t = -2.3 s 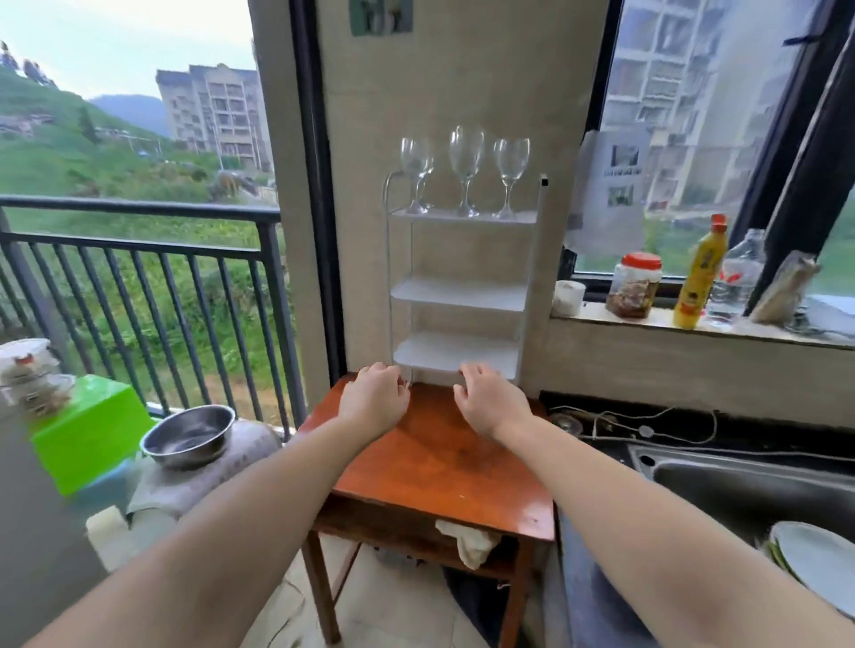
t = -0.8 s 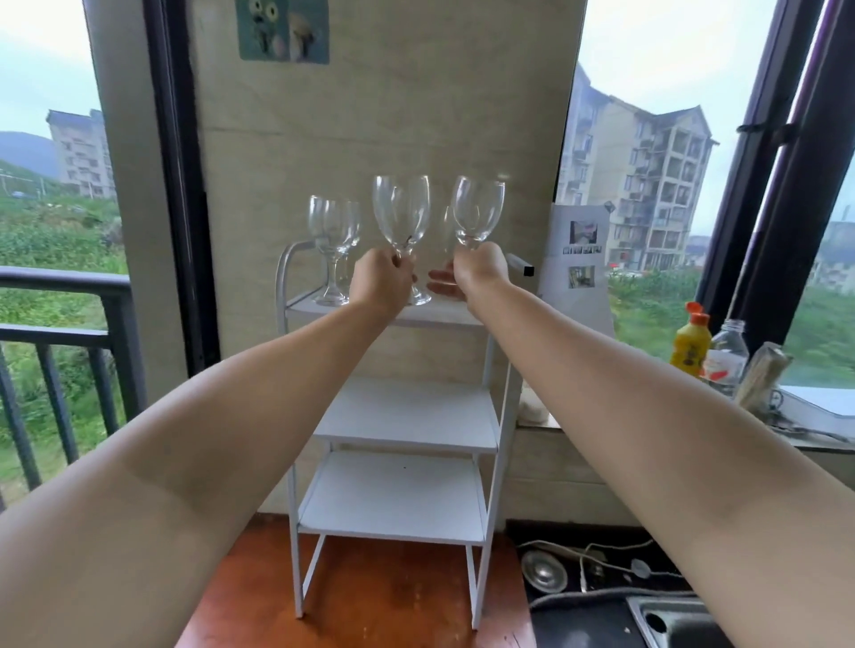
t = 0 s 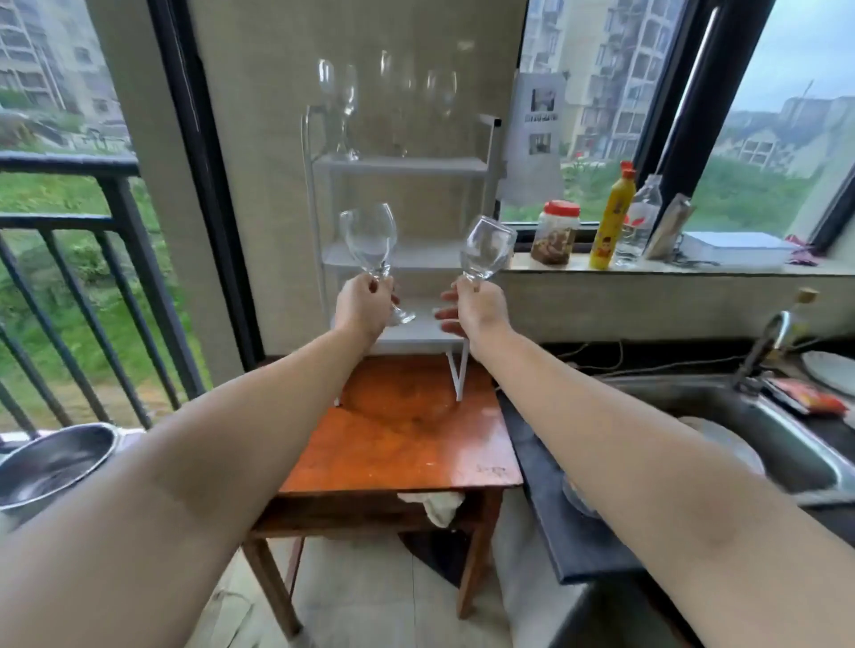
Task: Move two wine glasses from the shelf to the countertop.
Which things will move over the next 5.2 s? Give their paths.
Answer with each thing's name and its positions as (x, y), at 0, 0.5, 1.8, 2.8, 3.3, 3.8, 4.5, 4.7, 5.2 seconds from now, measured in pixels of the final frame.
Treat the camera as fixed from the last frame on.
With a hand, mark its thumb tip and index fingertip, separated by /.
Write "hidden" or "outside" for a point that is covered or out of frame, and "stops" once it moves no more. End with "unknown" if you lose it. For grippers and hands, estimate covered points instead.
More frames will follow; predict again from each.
large wine glass: (374, 259) (535, 518) hidden hidden hidden hidden hidden hidden hidden
small wine glass: (481, 265) (676, 581) hidden hidden hidden hidden hidden hidden hidden
left hand: (385, 277)/(396, 294) (525, 532)/(535, 558) unknown
right hand: (464, 282)/(449, 293) (637, 576)/(620, 576) unknown

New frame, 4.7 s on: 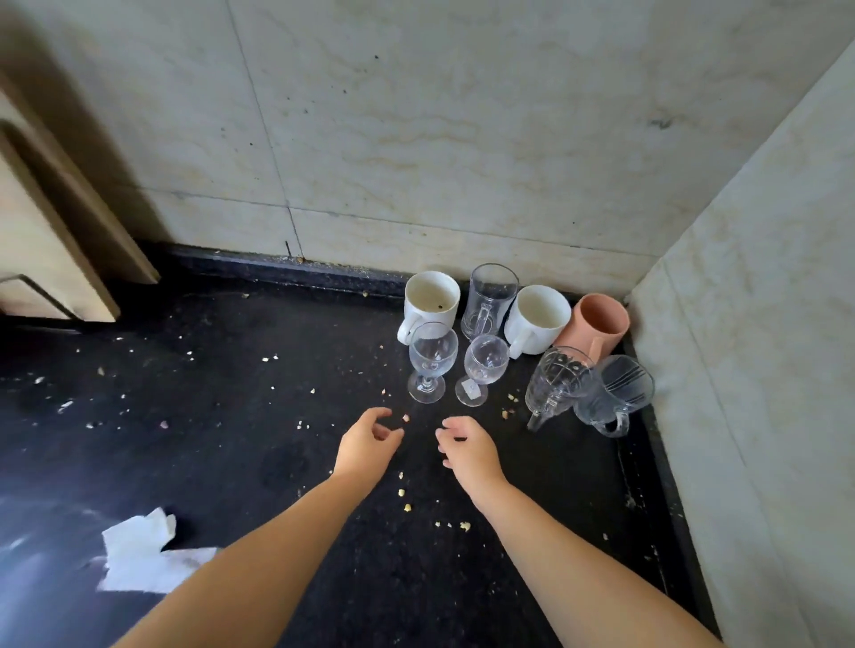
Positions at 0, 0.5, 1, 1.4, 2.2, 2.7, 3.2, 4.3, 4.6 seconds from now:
left hand: (400, 427)/(391, 411) (241, 577)/(230, 554) outside unknown
right hand: (439, 431)/(440, 423) (291, 561)/(284, 524) outside unknown

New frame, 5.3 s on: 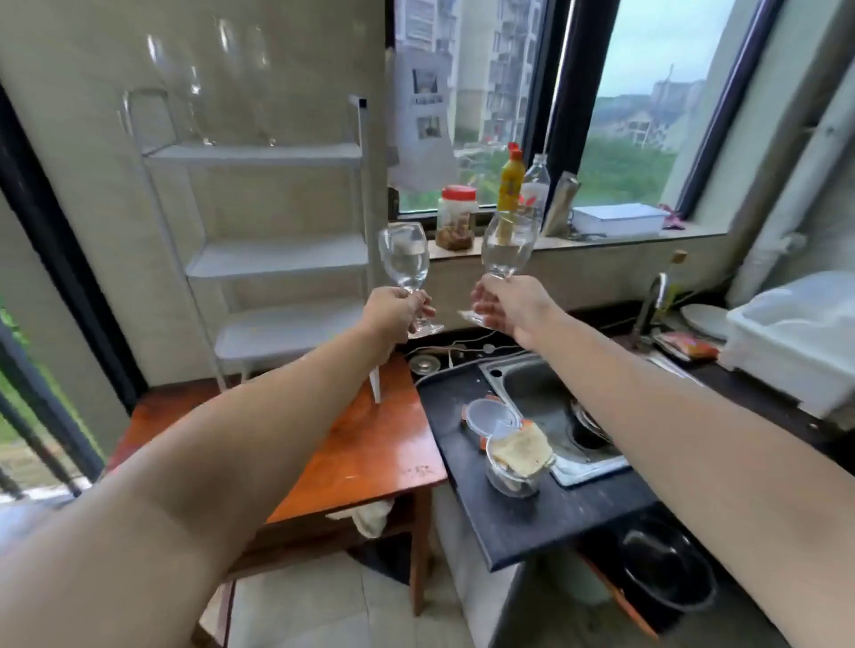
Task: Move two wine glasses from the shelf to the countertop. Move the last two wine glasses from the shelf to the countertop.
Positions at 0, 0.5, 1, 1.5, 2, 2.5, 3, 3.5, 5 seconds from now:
small wine glass: (409, 274) (648, 496) outside outside outside outside hidden hidden hidden
small wine glass: (501, 263) (772, 545) outside outside hidden hidden hidden hidden hidden
left hand: (420, 293)/(429, 307) (637, 520)/(644, 536) outside outside outside outside unknown
right hand: (482, 280)/(476, 289) (727, 551)/(728, 554) outside outside outside unknown

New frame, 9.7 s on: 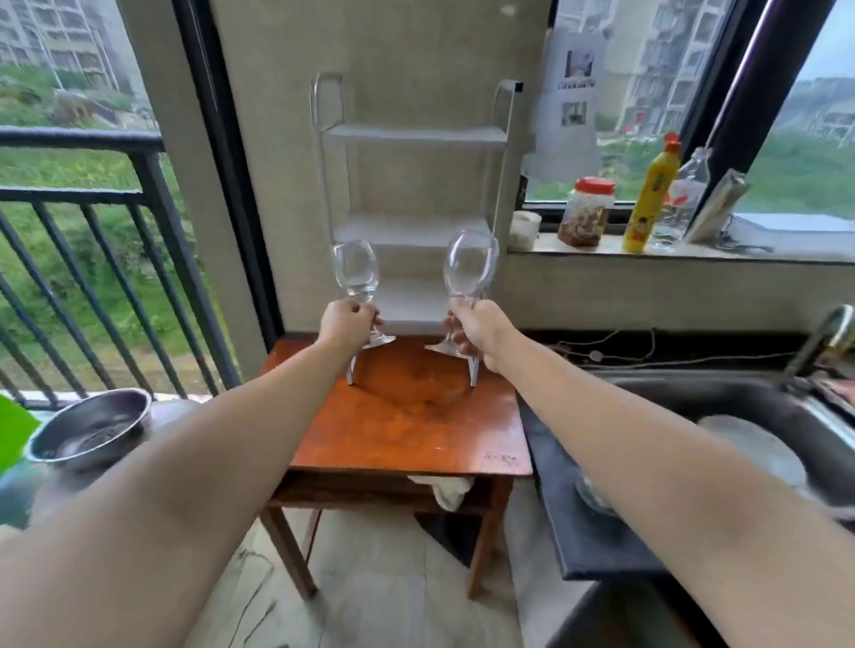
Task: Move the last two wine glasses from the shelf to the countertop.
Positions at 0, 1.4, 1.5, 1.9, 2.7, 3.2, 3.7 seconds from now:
small wine glass: (361, 289) outside outside hidden hidden hidden hidden
left hand: (366, 307)/(380, 319) outside outside unknown

